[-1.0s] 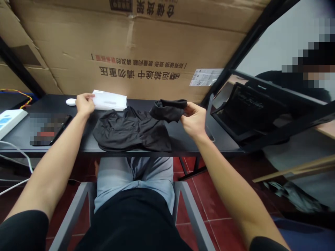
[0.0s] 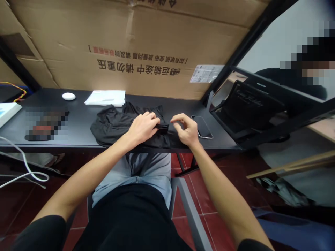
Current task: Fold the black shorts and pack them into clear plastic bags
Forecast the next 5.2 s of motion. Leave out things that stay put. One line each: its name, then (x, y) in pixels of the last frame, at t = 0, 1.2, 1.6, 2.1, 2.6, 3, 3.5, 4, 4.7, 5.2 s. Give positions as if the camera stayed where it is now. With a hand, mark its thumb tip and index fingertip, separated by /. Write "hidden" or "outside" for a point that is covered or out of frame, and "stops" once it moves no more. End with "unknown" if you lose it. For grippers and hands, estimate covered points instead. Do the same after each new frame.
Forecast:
black shorts: (161, 125) (133, 124) (132, 122) (135, 124) (135, 137) (135, 134) (136, 125) stops
left hand: (156, 128)/(158, 125) (110, 110)/(106, 104) (104, 113)/(105, 102) (101, 123)/(102, 122) (109, 142)/(117, 137) (124, 122)/(126, 121) (128, 100)/(131, 97) (123, 133)/(120, 116) stops
right hand: (173, 123)/(171, 122) (159, 131)/(158, 133) (161, 124)/(159, 120) (168, 127)/(168, 125) (167, 150)/(160, 147) (159, 128)/(158, 128) (160, 102)/(161, 103) (147, 141)/(148, 124) (153, 143)/(152, 125) (153, 142)/(152, 127)

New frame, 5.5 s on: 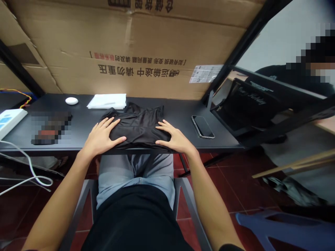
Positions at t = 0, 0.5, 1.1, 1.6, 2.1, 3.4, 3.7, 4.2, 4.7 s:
left hand: (124, 137)/(120, 119) (125, 137)/(120, 119) (125, 136)/(120, 119) (124, 136)/(119, 119) (124, 136)/(119, 119) (124, 136)/(120, 119) (124, 136)/(120, 120) (129, 105)/(128, 100) (130, 104)/(131, 103)

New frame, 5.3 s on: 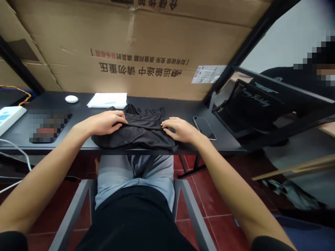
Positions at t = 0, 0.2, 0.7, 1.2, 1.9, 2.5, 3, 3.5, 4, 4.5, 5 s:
black shorts: (137, 135) (139, 137) (136, 138) (133, 123) (125, 122) (146, 124) (138, 125) (148, 125) (145, 123) (151, 122) (155, 118)
left hand: (121, 124)/(128, 124) (112, 141)/(117, 131) (101, 143)/(104, 142) (112, 106)/(111, 104) unknown
right hand: (165, 129)/(161, 130) (170, 140)/(167, 135) (170, 146)/(171, 149) (166, 112)/(165, 113) (136, 129)/(128, 125) (155, 117)/(153, 121) (147, 132)/(141, 129) (147, 134)/(144, 134) (152, 134)/(148, 129) (155, 129)/(150, 121) (166, 125)/(155, 109)

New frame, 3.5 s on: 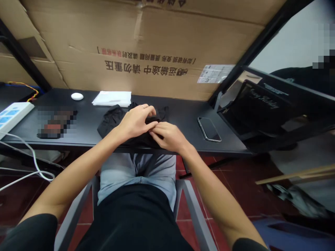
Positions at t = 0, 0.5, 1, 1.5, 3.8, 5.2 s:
black shorts: (152, 124) (149, 122) (155, 121) (159, 117) hidden hidden
clear plastic bag: (113, 98) (113, 98) (113, 98) hidden (138, 109) (139, 118)
left hand: (154, 120)/(152, 114) (147, 121)/(137, 125) (154, 111)/(151, 112) unknown
right hand: (151, 133)/(148, 132) (156, 133)/(152, 127) (159, 128)/(154, 119) (171, 124)/(160, 108) unknown

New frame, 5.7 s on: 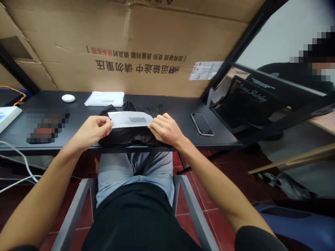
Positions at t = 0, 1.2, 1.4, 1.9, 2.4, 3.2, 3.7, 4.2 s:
clear plastic bag: (130, 119) (130, 124) (124, 124) (143, 124) (139, 124) stops
left hand: (114, 125)/(107, 132) (148, 128)/(149, 123) (156, 127)/(156, 129) (141, 130)/(140, 130) (142, 129)/(140, 130) (143, 128)/(141, 129) (145, 129)/(144, 130) (136, 131)/(136, 132)
right hand: (149, 126)/(152, 130) (158, 129)/(156, 127) (161, 129)/(156, 127) (163, 131)/(157, 131) (162, 131)/(153, 129) (163, 132)/(154, 128) (159, 132)/(155, 130) (144, 131)/(140, 131)

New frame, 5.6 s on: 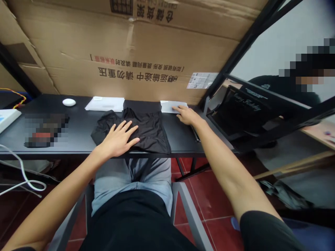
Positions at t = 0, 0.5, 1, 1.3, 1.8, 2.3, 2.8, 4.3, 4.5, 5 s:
black shorts: (140, 130) (140, 130) (137, 132) (136, 132) (136, 139) (136, 143) (135, 144) (129, 126) (123, 124) (143, 125)
left hand: (138, 138)/(138, 127) (136, 125)/(134, 115) (128, 111)/(130, 108) (128, 115)/(131, 113) (121, 130)/(124, 129) (104, 151)/(106, 150) (100, 149)/(104, 148) (104, 121)/(97, 124) (107, 114)/(101, 116) (132, 115)/(129, 116)
right hand: (177, 114)/(173, 106) (171, 111)/(169, 107) (159, 113)/(156, 113) (162, 116)/(161, 115) (163, 137)/(162, 136) (165, 156)/(162, 154) (166, 152)/(165, 154) (142, 134)/(134, 129) (124, 142)/(118, 130) (157, 126)/(154, 124)

